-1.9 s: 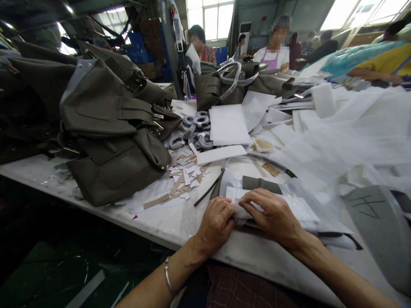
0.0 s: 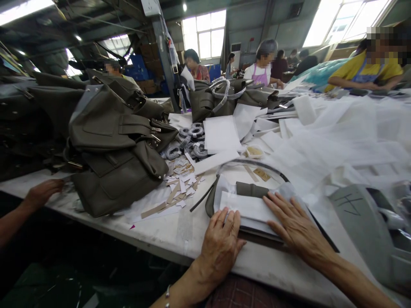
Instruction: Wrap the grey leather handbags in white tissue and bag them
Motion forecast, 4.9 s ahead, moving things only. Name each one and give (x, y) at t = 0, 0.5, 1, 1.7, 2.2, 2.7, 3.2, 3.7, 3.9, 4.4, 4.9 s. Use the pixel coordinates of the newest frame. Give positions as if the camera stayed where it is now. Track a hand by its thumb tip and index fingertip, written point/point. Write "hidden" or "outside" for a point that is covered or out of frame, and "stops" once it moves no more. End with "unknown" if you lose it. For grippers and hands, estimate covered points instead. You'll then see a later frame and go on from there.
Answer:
left hand: (247, 239)/(240, 213) (240, 230)/(239, 212) (239, 230)/(239, 213) (236, 227)/(238, 211) (237, 228)/(239, 213) (234, 225)/(240, 212) (233, 225)/(241, 212) (236, 227)/(240, 213) (235, 227)/(239, 213) (234, 228)/(238, 212) (239, 227)/(239, 211)
right hand: (268, 222)/(263, 200) (229, 200)/(229, 195) (231, 202)/(233, 199) (231, 199)/(233, 201) (232, 192)/(232, 191) outside outside (336, 240)/(335, 246) (254, 209)/(262, 217) (232, 204)/(231, 199) (230, 193)/(228, 180)

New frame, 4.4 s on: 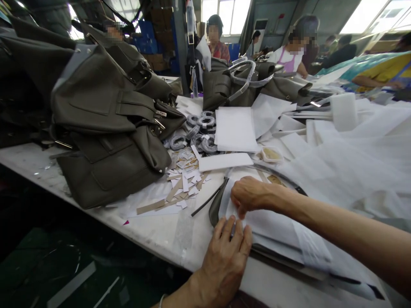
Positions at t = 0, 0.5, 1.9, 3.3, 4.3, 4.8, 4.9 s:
long white foam pad: (225, 161) (225, 161) (186, 132) (182, 147) stops
coiled plastic-wrapped grey strap: hidden hidden (242, 150) (245, 196) (248, 197) (244, 194) (244, 194)
white and brown cardboard strip: hidden hidden hidden hidden (207, 154) (263, 174) (259, 182)
left hand: (244, 249)/(250, 229) (250, 248)/(251, 229) (193, 153)/(195, 142) (242, 185)/(237, 181) (242, 185)/(243, 180) (239, 185)/(239, 183) (239, 185)/(240, 182)
right hand: (242, 216)/(242, 210) (241, 202)/(239, 184) (244, 155)/(244, 151) (245, 183)/(245, 182) (208, 159)/(208, 163) (251, 182)/(253, 181) (252, 191)/(253, 191)

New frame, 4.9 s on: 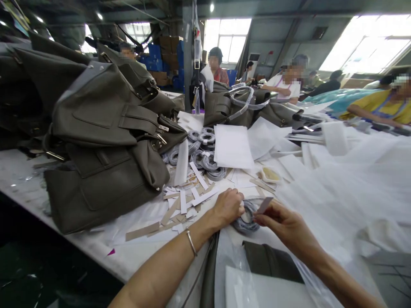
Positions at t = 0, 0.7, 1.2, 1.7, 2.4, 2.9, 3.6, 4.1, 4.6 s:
coiled plastic-wrapped grey strap: (246, 218) (250, 213) (247, 211) (251, 209) (253, 208) (251, 213) (257, 224) (259, 228) (258, 225)
white and brown cardboard strip: (264, 206) (260, 217) (258, 216) (256, 191) (258, 199) (259, 208) (263, 225) (265, 231) (264, 226)
left hand: (241, 207)/(242, 204) (242, 190)/(239, 200) (259, 193)/(244, 198) (252, 188)/(250, 191) (256, 198)/(255, 203) (261, 220)/(253, 213) (261, 231)/(258, 215) (262, 236)/(260, 221) (262, 232)/(259, 218)
right hand: (256, 217)/(257, 216) (255, 203)/(251, 203) (256, 205)/(249, 204) (254, 196)/(255, 199) (257, 206)/(258, 203) (257, 213)/(264, 215) (268, 217)/(262, 218) (268, 226)/(265, 222) (267, 227)/(263, 220)

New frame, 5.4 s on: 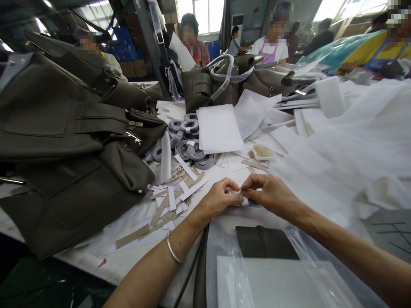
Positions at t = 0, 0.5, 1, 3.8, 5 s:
coiled plastic-wrapped grey strap: (240, 198) (240, 201) (239, 203) (238, 205) (238, 210)
white and brown cardboard strip: (244, 199) (246, 202) (239, 189) (233, 191) (232, 191)
left hand: (244, 201)/(238, 191) (242, 203)/(240, 191) (236, 190)/(235, 186) (233, 193)/(237, 191) (232, 196)/(234, 186)
right hand: (243, 191)/(244, 193) (251, 199)/(242, 201) (241, 191)/(236, 188) unknown

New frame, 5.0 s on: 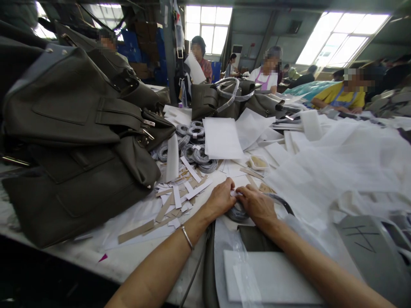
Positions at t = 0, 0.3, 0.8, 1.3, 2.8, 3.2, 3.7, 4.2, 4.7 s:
long white foam pad: (172, 158) (172, 158) (172, 158) (163, 155) (170, 167) stops
coiled plastic-wrapped grey strap: (239, 210) (237, 211) (250, 200) (248, 198) (255, 196) stops
short brown cardboard piece: hidden hidden (217, 201) (217, 201) (210, 195) (216, 187) (218, 194) (218, 199) (217, 201)
left hand: (233, 198)/(235, 189) (234, 199)/(235, 186) (201, 163)/(202, 160) (183, 171)/(184, 171) (219, 174)/(219, 175) (221, 175)/(225, 176) (222, 179)/(228, 178) (234, 179)/(231, 182) (220, 188)/(226, 188)
right hand: (240, 195)/(238, 192) (238, 195)/(235, 195) (249, 188)/(247, 191) (249, 188)/(247, 192) (221, 176)/(222, 180) (223, 174)/(219, 174) (225, 183)/(230, 186) (244, 169)/(243, 174) (246, 193)/(247, 198)

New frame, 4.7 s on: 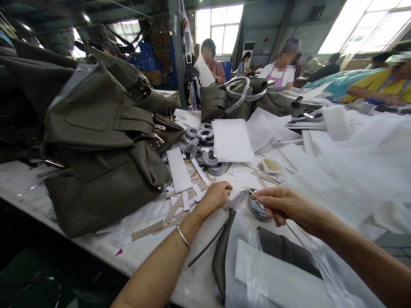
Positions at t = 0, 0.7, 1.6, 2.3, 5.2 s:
left hand: (229, 191)/(235, 192) (236, 197)/(241, 193) (236, 186)/(232, 191) (240, 186)/(234, 191) (332, 200)/(347, 179)
right hand: (255, 198)/(257, 204) (241, 201)/(246, 203) (234, 201)/(233, 189) (229, 195)/(234, 191) unknown

